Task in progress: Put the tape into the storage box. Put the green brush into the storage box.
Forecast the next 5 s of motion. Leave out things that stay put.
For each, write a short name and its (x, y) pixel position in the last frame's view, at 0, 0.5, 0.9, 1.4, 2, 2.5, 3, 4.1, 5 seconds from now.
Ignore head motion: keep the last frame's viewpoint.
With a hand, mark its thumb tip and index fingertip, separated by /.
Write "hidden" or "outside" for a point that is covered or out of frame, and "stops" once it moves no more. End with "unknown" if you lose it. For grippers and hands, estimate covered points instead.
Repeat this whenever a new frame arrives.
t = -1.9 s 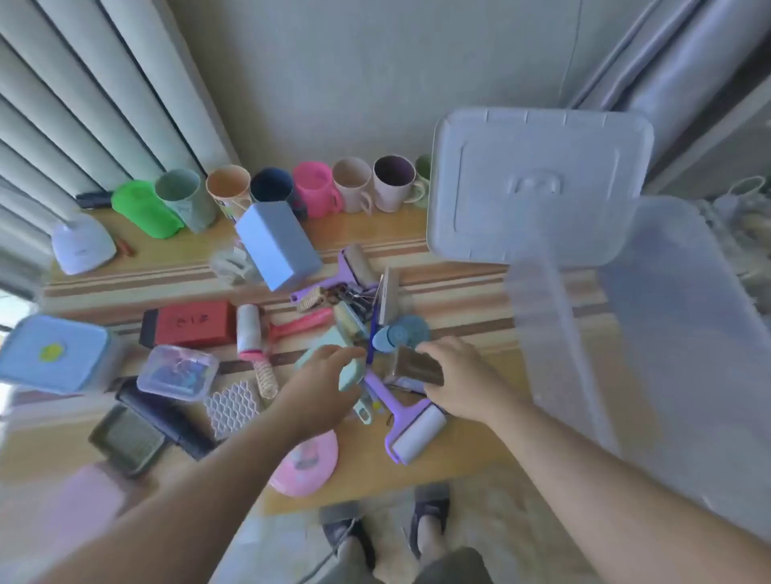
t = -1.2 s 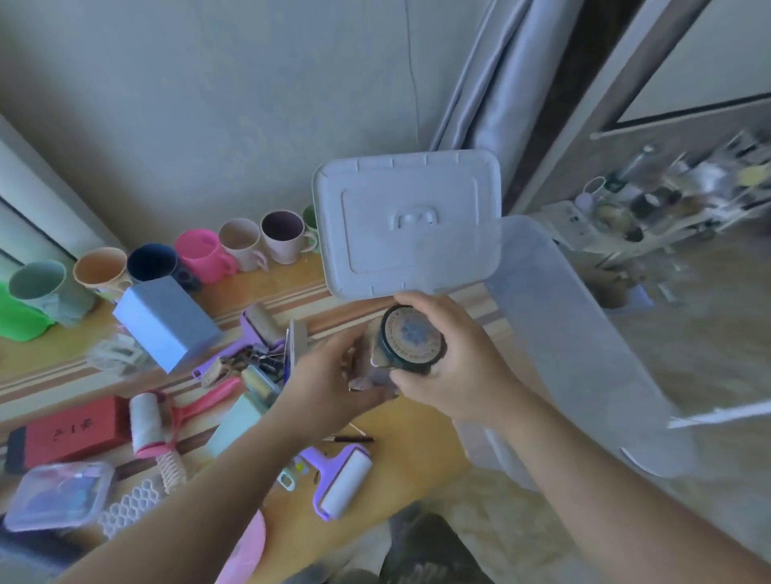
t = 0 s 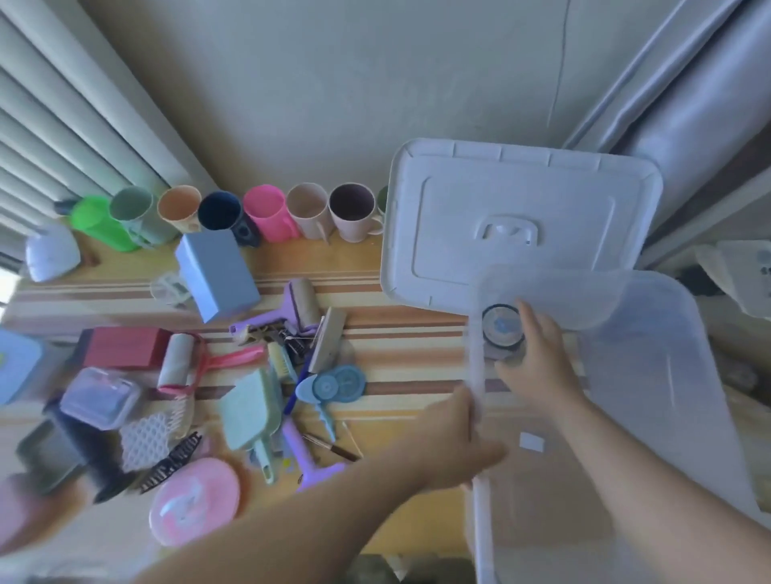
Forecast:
small clear jar with black-rimmed lid: (502, 329) (425, 323) stops
green mini dustpan with brush: (252, 412) (252, 412) (236, 416) (256, 393) (263, 349) (303, 367) (492, 359) (467, 380) (467, 380)
round pink container: (195, 502) (195, 502) (195, 502) (195, 502) (195, 502) (195, 502) (195, 502) (195, 502) (242, 430)
clear plastic storage box: (608, 440) (490, 440) (483, 432) (483, 432) (483, 432) (483, 432) (470, 432) (465, 451) (467, 464)
left hand: (504, 451)/(479, 431) (379, 414)/(375, 400) (135, 441)/(141, 427) (182, 517)/(185, 456) (228, 460)/(237, 423) (300, 381)/(305, 367) (492, 380)/(487, 377) (343, 365)/(352, 353) (244, 485)/(266, 392)
right hand: (507, 361)/(520, 303) (390, 319)/(386, 274) (247, 453)/(240, 388) (270, 429)/(270, 377) (273, 367)/(257, 357) (620, 408)/(653, 375) (564, 439)/(597, 395) (547, 426)/(578, 362) (504, 472)/(536, 413)

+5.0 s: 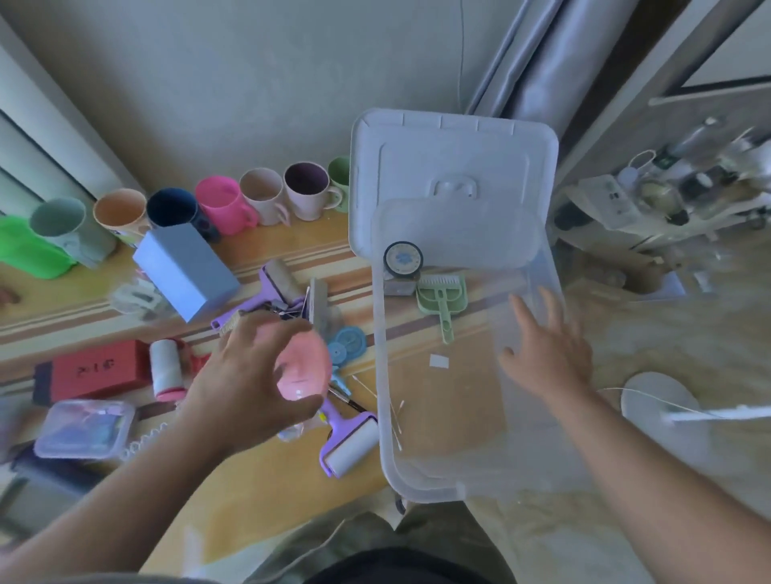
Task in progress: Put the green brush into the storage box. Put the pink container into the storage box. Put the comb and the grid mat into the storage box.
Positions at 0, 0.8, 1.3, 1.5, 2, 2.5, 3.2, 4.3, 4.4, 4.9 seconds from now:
round pink container: (300, 365) (504, 308) (461, 278) (472, 279) (475, 327) (423, 331) (415, 312) stops
white lattice grid holder: (145, 442) (145, 442) (145, 442) (145, 442) (145, 442) (145, 442) (145, 442) (177, 449) (178, 449) (185, 453)
black and cream hair clips: (201, 423) (201, 423) (201, 423) (201, 423) (201, 423) (201, 423) (201, 423) (201, 423) (201, 423) (220, 416)
clear plastic storage box: (476, 355) (456, 337) (463, 334) (461, 337) (460, 344) stops
left hand: (317, 409)/(310, 329) (478, 291)/(497, 295) (465, 277)/(438, 272) (471, 282)/(451, 269) (470, 328)/(449, 320) (433, 337)/(410, 347) (356, 302)/(365, 279) (160, 478)/(161, 401) (177, 479)/(164, 401) (187, 477)/(171, 421)
right hand: (505, 348)/(516, 297) (499, 349)/(518, 287) (525, 346)/(540, 283) (527, 346)/(536, 286) (525, 345)/(536, 286) (530, 345)/(534, 291) (524, 343)/(529, 287) (266, 414)/(236, 364) (239, 441)/(197, 393) (218, 433)/(199, 409)

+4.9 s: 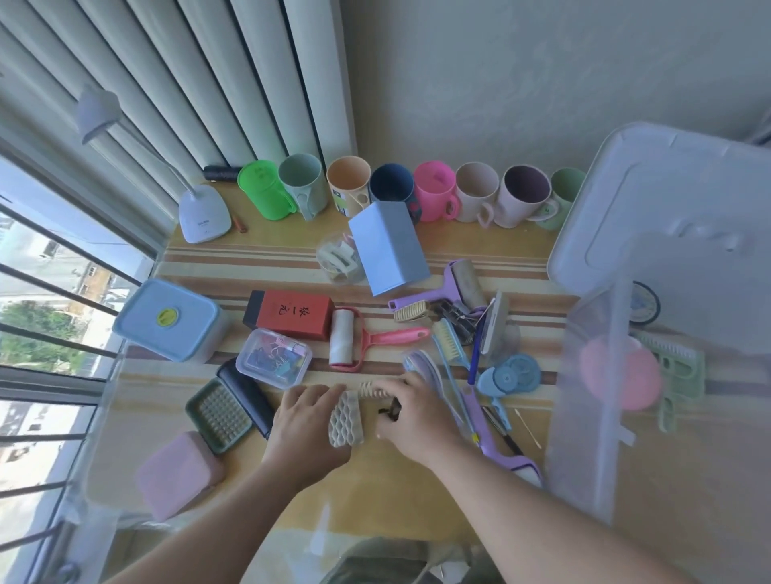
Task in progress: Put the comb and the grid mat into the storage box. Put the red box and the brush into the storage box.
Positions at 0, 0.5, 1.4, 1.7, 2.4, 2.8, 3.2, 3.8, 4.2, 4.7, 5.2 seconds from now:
white lattice grid holder: (345, 420) (540, 346) (620, 433) (594, 420) (580, 424) stops
black and cream hair clips: (383, 399) (717, 366) (666, 453) (652, 445) (656, 428) (658, 432) stops
red box with black end: (289, 313) (289, 313) (289, 313) (289, 313) (289, 313) (289, 313) (289, 313) (263, 309) (302, 303) (472, 273) (655, 530)
plastic-wrapped pastel brushes: (423, 368) (423, 368) (423, 368) (423, 368) (423, 368) (423, 368) (418, 377) (413, 373) (430, 368) (691, 315) (687, 421)
left hand: (346, 446)/(341, 385) (561, 394)/(543, 299) (599, 453)/(615, 425) (602, 456)/(643, 422) (670, 485)/(682, 435) (385, 363)/(397, 343) (358, 362)/(348, 321) (348, 350)/(342, 285) (288, 324)/(300, 284) (499, 339)/(490, 234) (632, 528)/(663, 467)
right hand: (381, 417)/(369, 385) (695, 389)/(716, 348) (680, 463)/(689, 424) (672, 438)/(655, 406) (670, 443)/(670, 401) (654, 358)/(646, 325) (428, 386)/(421, 350) (421, 398)/(423, 341) (442, 399)/(436, 348) (694, 346)/(722, 288) (731, 464)/(701, 412)

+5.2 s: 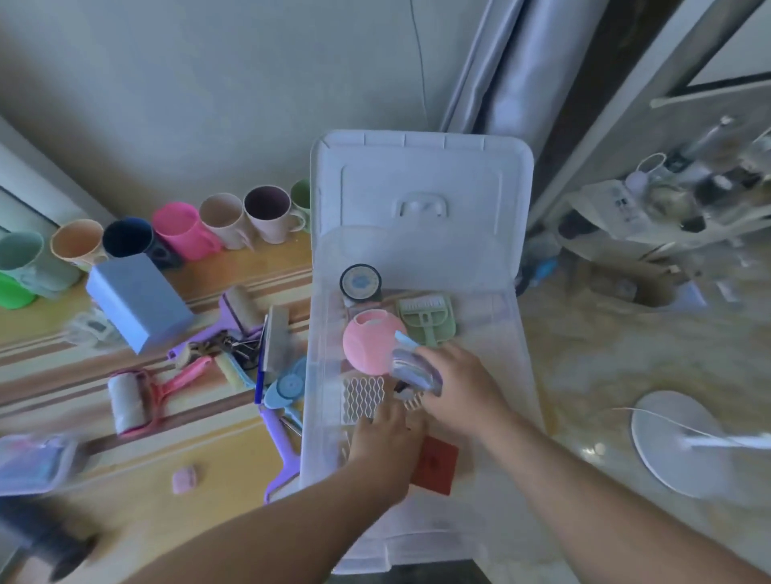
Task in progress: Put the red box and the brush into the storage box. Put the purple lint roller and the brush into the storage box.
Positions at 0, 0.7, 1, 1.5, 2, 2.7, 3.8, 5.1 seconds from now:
red box with black end: (431, 464) (406, 477) (413, 477) (392, 479) stops
plastic-wrapped pastel brushes: (416, 368) (426, 373) (447, 372) (454, 372) (462, 382) stops
purple lint roller with brown roll: (230, 317) (230, 317) (230, 317) (230, 317) (230, 317) (230, 317) (243, 324) (408, 288)
clear flat case with blue pen: (273, 346) (273, 346) (273, 346) (273, 346) (273, 346) (280, 340) (290, 284) (364, 428)
tan hair claw clip: (187, 355) (187, 355) (187, 355) (187, 355) hidden hidden hidden (371, 355)
left hand: (387, 476)/(409, 413) (362, 492)/(379, 429) (377, 479)/(397, 446) (235, 410)/(252, 398) (202, 350)/(213, 317) (193, 381)/(211, 351) (214, 369)/(201, 343) (391, 365)/(381, 354)
right hand: (432, 394)/(414, 360) (427, 400)/(432, 357) (448, 434)/(443, 369) (453, 402)/(442, 376) (349, 361)/(335, 328) (244, 358)/(280, 314) (222, 298)/(226, 270) (416, 426)/(395, 419)

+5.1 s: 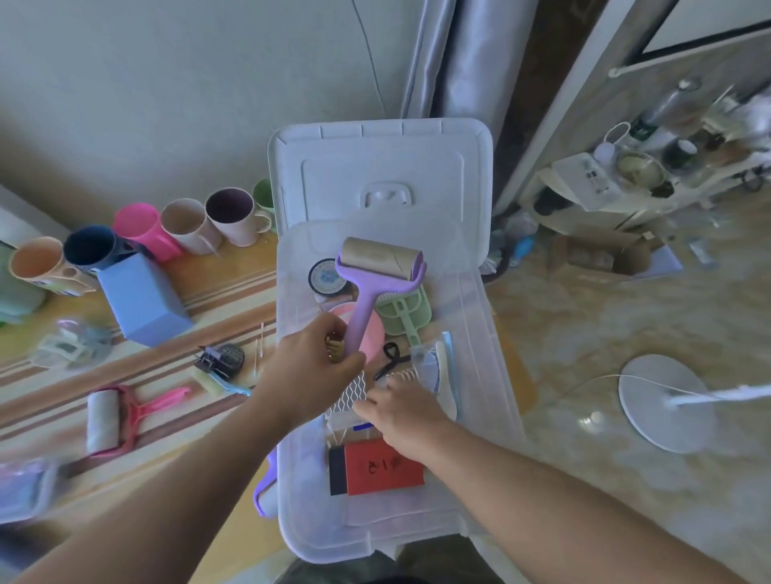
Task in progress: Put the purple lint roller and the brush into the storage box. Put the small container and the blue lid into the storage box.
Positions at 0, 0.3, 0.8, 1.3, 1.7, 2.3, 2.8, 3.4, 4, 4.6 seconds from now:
purple lint roller with brown roll: (375, 278) (384, 298) (431, 334) (402, 337) stops
clear flat case with blue pen: (353, 421) (359, 432) (400, 427) stops
tan hair claw clip: (334, 347) (329, 349) (385, 402) (373, 427) (404, 402) (384, 400) (387, 399) stops
black metal clips: (216, 361) (216, 361) (216, 361) (216, 361) (216, 361) (222, 356) (228, 351) (116, 357) (364, 356) (359, 384)
blue long-handled scrub brush: (229, 387) (229, 387) (229, 387) (229, 387) (229, 387) (229, 387) (229, 387) (212, 369) (398, 438) (386, 461)
left hand: (358, 355)/(347, 345) (347, 360)/(336, 347) (408, 404)/(392, 398) (393, 418)/(374, 410) (393, 375)/(386, 389) (225, 360)/(232, 340) (224, 381)/(239, 364) (138, 393)/(136, 362) (356, 370)/(373, 328) (338, 397)/(344, 362)
right hand: (396, 413)/(375, 409) (384, 433)/(383, 406) (420, 362)/(410, 377) (404, 392)/(405, 378) (395, 425)/(392, 387) (386, 426)/(384, 386) (335, 384)/(330, 366) (175, 387)/(179, 367) (430, 438)/(432, 438) (414, 453)/(407, 436)

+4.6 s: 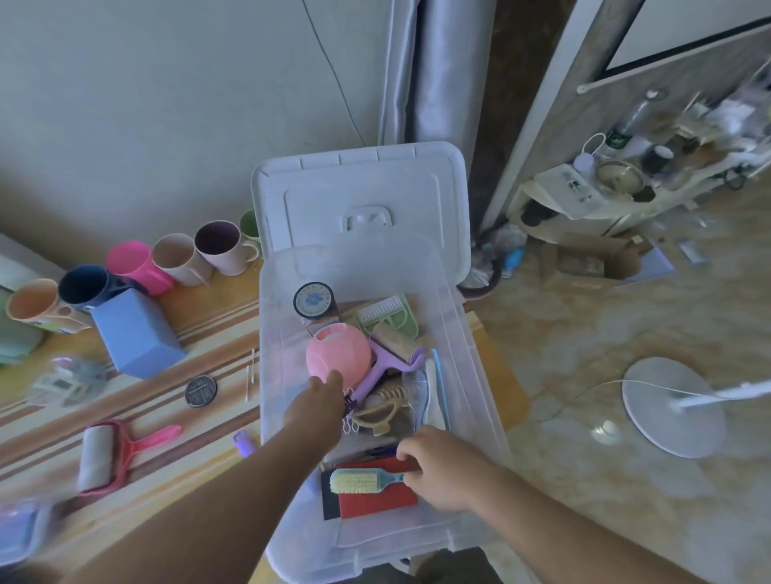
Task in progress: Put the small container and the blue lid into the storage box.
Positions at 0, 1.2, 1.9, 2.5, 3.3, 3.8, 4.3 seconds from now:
black metal clips: (347, 403) hidden hidden hidden hidden (329, 403) hidden
small round dark container: (201, 390) (198, 402) (102, 447) (44, 463) (361, 434) (327, 446) (283, 461)
blue round-lidded plastic item: hidden hidden hidden (121, 404) (402, 449) (397, 443) hidden
left hand: (327, 417)/(333, 382) (199, 419)/(207, 382) (113, 470)/(101, 426) (49, 486)/(53, 439) (352, 440)/(361, 407) (338, 454)/(351, 424) (131, 480)/(144, 446)
right hand: (403, 469)/(398, 453) (196, 411)/(188, 395) (244, 440)/(226, 405) (130, 431)/(141, 388) (439, 457)/(409, 419) (412, 462)/(399, 411) (242, 399)/(235, 371)

